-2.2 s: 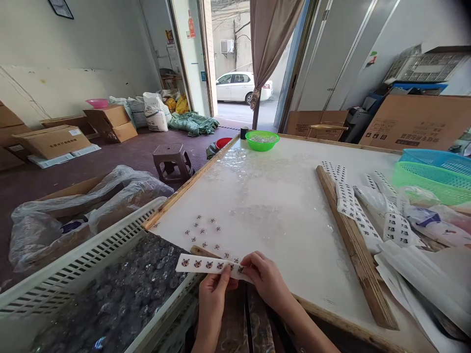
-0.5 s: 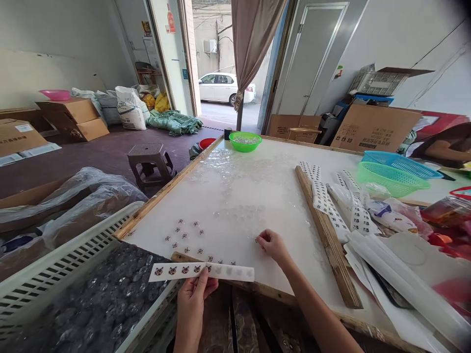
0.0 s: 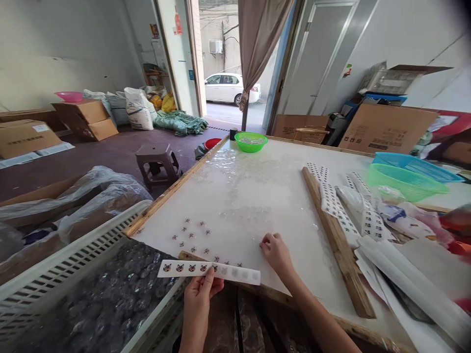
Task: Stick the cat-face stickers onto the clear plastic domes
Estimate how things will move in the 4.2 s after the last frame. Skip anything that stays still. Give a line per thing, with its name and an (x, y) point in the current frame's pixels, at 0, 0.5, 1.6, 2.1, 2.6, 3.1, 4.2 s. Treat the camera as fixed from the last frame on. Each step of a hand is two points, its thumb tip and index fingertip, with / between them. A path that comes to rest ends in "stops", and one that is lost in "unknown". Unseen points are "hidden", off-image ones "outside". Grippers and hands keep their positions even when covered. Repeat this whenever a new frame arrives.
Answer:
white sticker backing strip: (210, 270) (200, 271) (225, 269) (218, 269) (221, 268) (222, 271) (221, 274)
cat-face sticker: (215, 269) (203, 270) (230, 268) (273, 226) (270, 228) hidden hidden
cat-face sticker: (204, 268) (190, 269) (220, 267) (211, 267) (214, 266) (214, 268) (244, 248)
cat-face sticker: (192, 268) (178, 270) (209, 266) (201, 265) (204, 264) (203, 266) (210, 272)
left hand: (215, 268)/(215, 268) (202, 269)/(207, 272) (218, 268)/(218, 267) (213, 269)/(210, 265) stops
right hand: (265, 244)/(265, 245) (242, 240)/(240, 244) (233, 270)/(231, 272) (274, 223)/(276, 227) (271, 228)/(272, 230) (275, 253)/(275, 251) (247, 246)/(247, 249)

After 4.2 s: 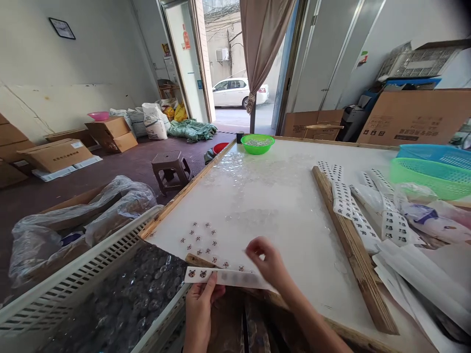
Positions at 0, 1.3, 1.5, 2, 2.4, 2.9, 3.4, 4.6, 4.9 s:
white sticker backing strip: (224, 277) (231, 277) (229, 281) (205, 305) (204, 307) (207, 309) (207, 307) (204, 290) (216, 277)
cat-face sticker: (247, 252) (276, 246) (275, 246) (219, 267) (224, 266) (217, 270) (214, 270) hidden hidden
cat-face sticker: (214, 276) (214, 273) (213, 277) hidden hidden hidden hidden (192, 270) (204, 267)
left hand: (217, 274)/(216, 275) (216, 276)/(216, 276) (214, 276)/(212, 274) (208, 269)/(213, 270) (209, 268)/(216, 273) (214, 272)/(216, 276) (213, 274)/(216, 278) (184, 268)/(190, 257) (193, 268)/(198, 263)
right hand: (250, 251)/(250, 253) (280, 248)/(279, 249) (275, 245)/(277, 247) (225, 266)/(225, 269) (223, 266)/(229, 270) (219, 270)/(224, 273) (219, 271)/(223, 271) (201, 272)/(198, 270) (208, 269)/(203, 272)

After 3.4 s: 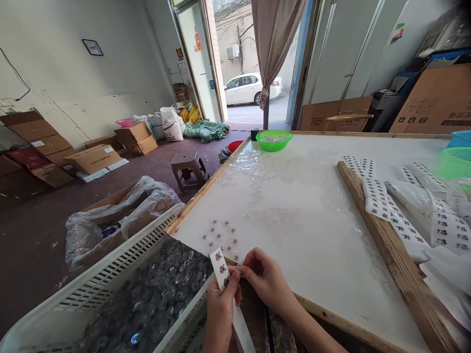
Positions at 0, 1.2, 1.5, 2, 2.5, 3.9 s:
white sticker backing strip: (233, 303) (229, 286) (240, 274) (250, 279) (253, 279) (275, 282)
cat-face sticker: hidden (216, 266) (227, 264) (281, 237) (277, 239) hidden
left hand: (237, 271)/(239, 275) (209, 264)/(214, 253) (218, 264)/(221, 259) (223, 265)/(224, 258) (227, 264)/(229, 259) (239, 260)/(243, 260)
right hand: (243, 268)/(246, 269) (225, 268)/(222, 266) (232, 266)/(227, 268) (281, 233)/(285, 237) (280, 239)/(281, 241) (274, 290)/(266, 285)

